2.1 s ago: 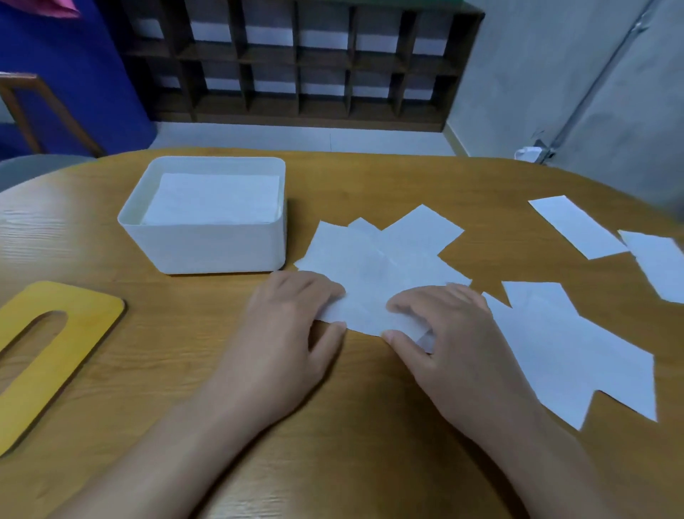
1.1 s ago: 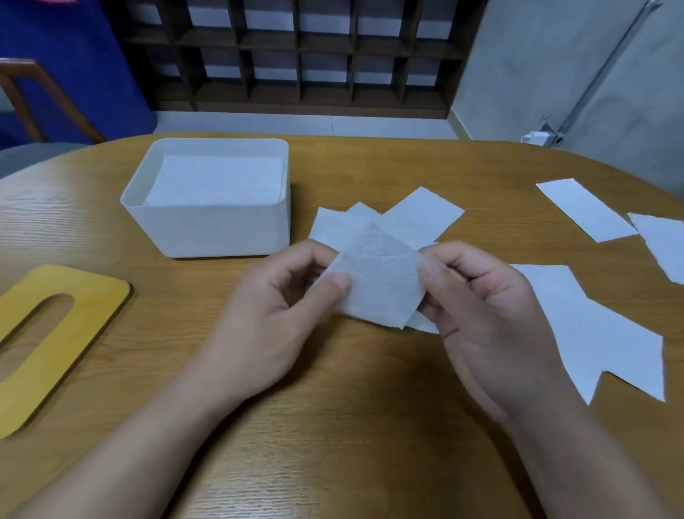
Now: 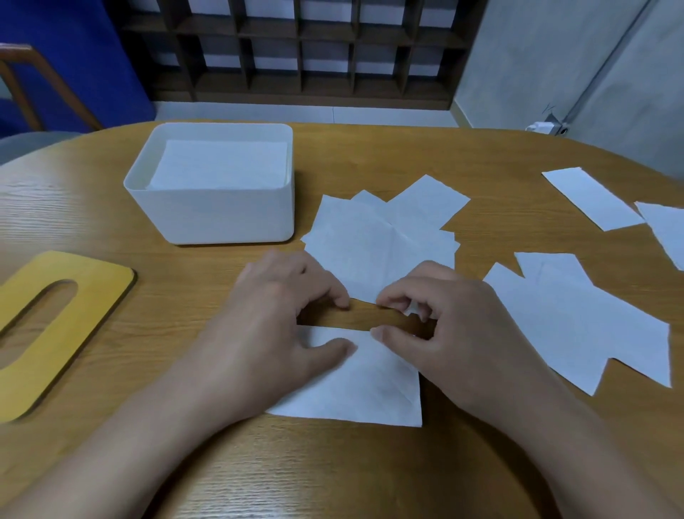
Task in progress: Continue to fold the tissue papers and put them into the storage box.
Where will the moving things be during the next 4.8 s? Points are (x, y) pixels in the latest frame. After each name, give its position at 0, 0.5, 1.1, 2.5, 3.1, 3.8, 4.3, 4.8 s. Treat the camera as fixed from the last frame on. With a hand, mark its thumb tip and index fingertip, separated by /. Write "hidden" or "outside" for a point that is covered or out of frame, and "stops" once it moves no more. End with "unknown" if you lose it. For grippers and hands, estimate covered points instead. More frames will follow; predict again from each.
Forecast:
white tissue sheet: (370, 253) (368, 248) (350, 247) (349, 369) (348, 380) stops
white tissue sheet: hidden hidden hidden (324, 246) (326, 244) (343, 230) (360, 289) (355, 357)
left hand: (356, 345)/(346, 313) (341, 300)/(340, 285) (334, 282)/(346, 269) (324, 313)/(310, 314) (316, 287)/(317, 272) (309, 257)/(313, 264) (321, 288)/(311, 278) (308, 307)/(275, 330)
right hand: (378, 328)/(381, 316) (392, 290)/(385, 298) (379, 281)/(372, 291) (382, 327)/(393, 329) (372, 308)/(382, 317) (385, 282)/(398, 222) (412, 264)/(404, 261) (396, 308)/(413, 325)

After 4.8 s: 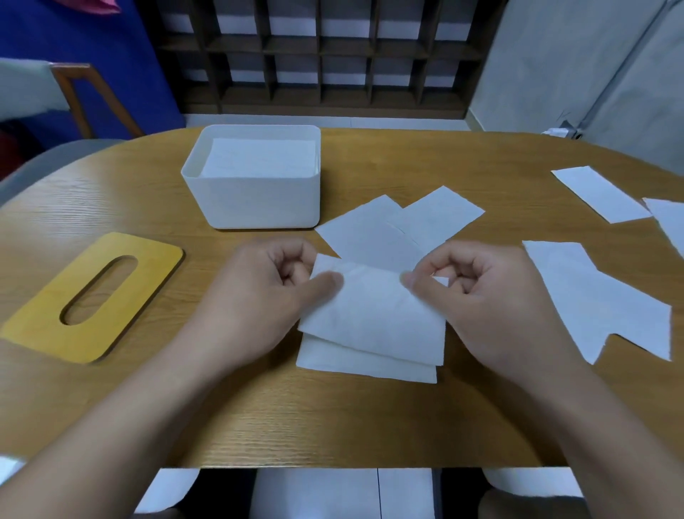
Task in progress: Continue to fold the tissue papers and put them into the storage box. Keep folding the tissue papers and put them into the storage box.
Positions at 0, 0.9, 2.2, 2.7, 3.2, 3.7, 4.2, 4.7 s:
white tissue sheet: (376, 312) (379, 344) (390, 354) (389, 354) (306, 256) (255, 143) (262, 144) (262, 144)
white tissue sheet: (369, 238) (369, 238) (369, 238) (369, 238) (369, 238) (369, 238) (369, 238) (384, 249)
left hand: (336, 275)/(307, 292) (361, 339)/(335, 316) (372, 338)/(336, 299) (354, 342)/(328, 310) (268, 251)/(225, 196) (211, 137)/(220, 136) (255, 119)/(263, 123) (379, 264)/(374, 254)
right hand: (412, 277)/(427, 292) (397, 331)/(415, 321) (395, 345)/(412, 306) (410, 333)/(418, 334) (367, 239)/(383, 216) (305, 146)/(300, 149) (333, 128)/(333, 130) (410, 250)/(410, 250)

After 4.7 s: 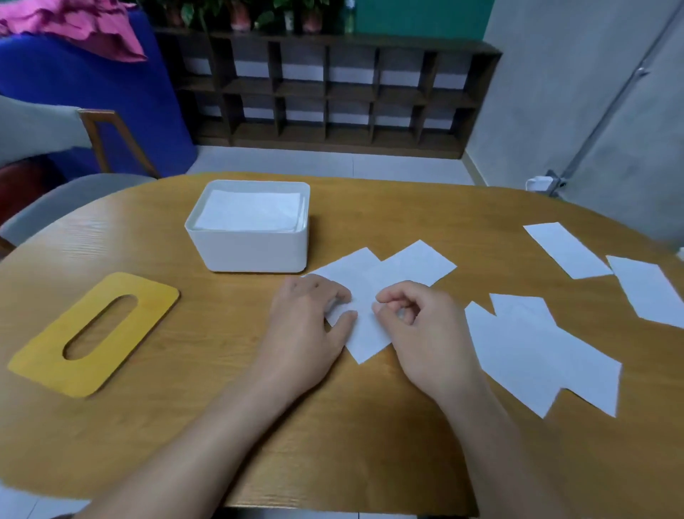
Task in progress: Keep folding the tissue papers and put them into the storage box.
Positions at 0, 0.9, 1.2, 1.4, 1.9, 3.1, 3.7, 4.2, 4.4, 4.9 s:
white tissue sheet: (359, 300) (332, 305) (344, 306) (353, 298) (322, 297) (309, 345) (315, 356) (315, 356) (315, 356) hidden
white tissue sheet: (414, 268) (389, 286) (407, 291) (420, 289) (388, 301) (387, 309) (394, 305) (362, 325) (347, 327) (323, 349)
left hand: (353, 314)/(350, 304) (314, 286)/(310, 311) (336, 313)/(320, 262) (349, 342)/(315, 246) (312, 304)/(316, 288) (294, 321)/(297, 311) (317, 317)/(331, 317) (339, 301)/(338, 310) (307, 291)/(308, 299) (282, 323)/(285, 317)
right hand: (380, 303)/(380, 303) (379, 312)/(374, 305) (395, 290)/(391, 307) (399, 281)/(401, 308) (358, 313)/(370, 279) (372, 324)/(372, 312) (388, 302)/(391, 312) (360, 318)/(366, 285) (374, 306)/(375, 316) (340, 329)/(350, 336)

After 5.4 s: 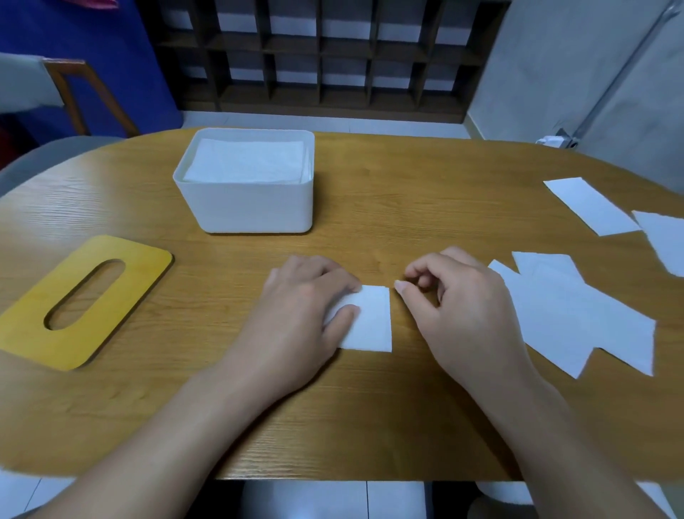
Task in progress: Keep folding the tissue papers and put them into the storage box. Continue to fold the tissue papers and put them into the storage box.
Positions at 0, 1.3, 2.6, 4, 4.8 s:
white tissue sheet: (547, 321) (463, 298) (367, 309) (372, 274) (234, 155)
left hand: (353, 304)/(359, 289) (427, 271)/(428, 260) (355, 307)/(331, 296) (340, 274)/(317, 205) (189, 157)/(195, 144)
right hand: (404, 284)/(410, 285) (448, 289)/(444, 280) (380, 304)/(396, 300) (408, 270)/(411, 263) (279, 157)/(277, 143)

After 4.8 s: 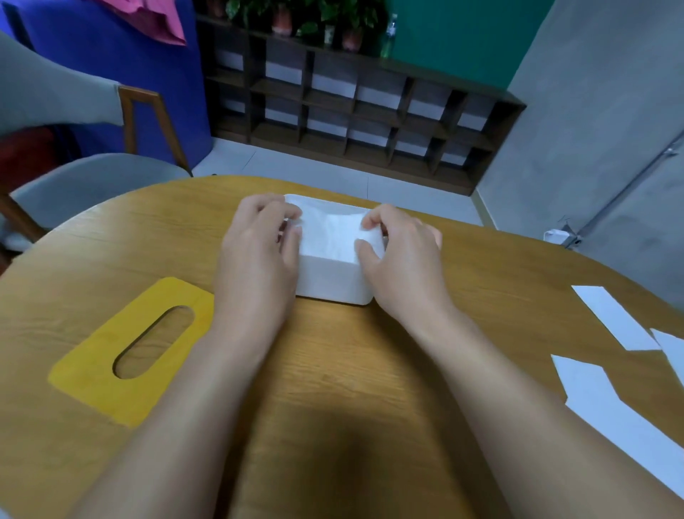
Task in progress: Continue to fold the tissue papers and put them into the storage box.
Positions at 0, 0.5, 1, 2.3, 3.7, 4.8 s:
white tissue sheet: (331, 235) (349, 241) stops
small bunch of white tissues: (615, 423) (615, 423) (615, 423) (434, 401) (440, 401) (447, 374)
left hand: (289, 229)/(295, 219) (328, 239)/(335, 237) (473, 350)/(486, 337) (412, 374)/(422, 360) (442, 390)/(421, 342) (426, 375)/(421, 346)
right hand: (364, 240)/(365, 227) (376, 250)/(379, 238) (478, 362)/(480, 340) (488, 374)/(466, 340) (468, 411)/(489, 405) (470, 387)/(504, 335)

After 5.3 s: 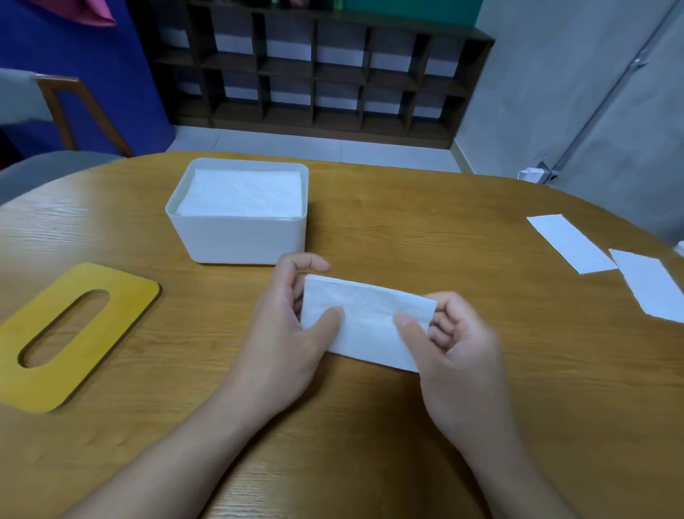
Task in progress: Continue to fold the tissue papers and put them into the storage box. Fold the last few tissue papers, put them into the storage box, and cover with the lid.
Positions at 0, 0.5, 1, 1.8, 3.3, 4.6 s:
small bunch of white tissues: (367, 322) (273, 201) (238, 193) stops
white tissue sheet: (571, 243) (571, 243) (571, 243) (571, 243) (303, 325) hidden
white tissue sheet: (650, 285) (650, 285) (650, 285) (650, 285) (365, 304) (311, 335)
left hand: (340, 308)/(326, 271) (228, 204)/(222, 191) (209, 194)/(206, 194) (535, 277)/(535, 240) (344, 378)/(340, 356) (283, 309)/(281, 278)
right hand: (403, 317)/(410, 314) (315, 199)/(334, 178) (271, 198)/(280, 191) (567, 282)/(580, 262) (366, 341)/(353, 297) (348, 322)/(354, 314)

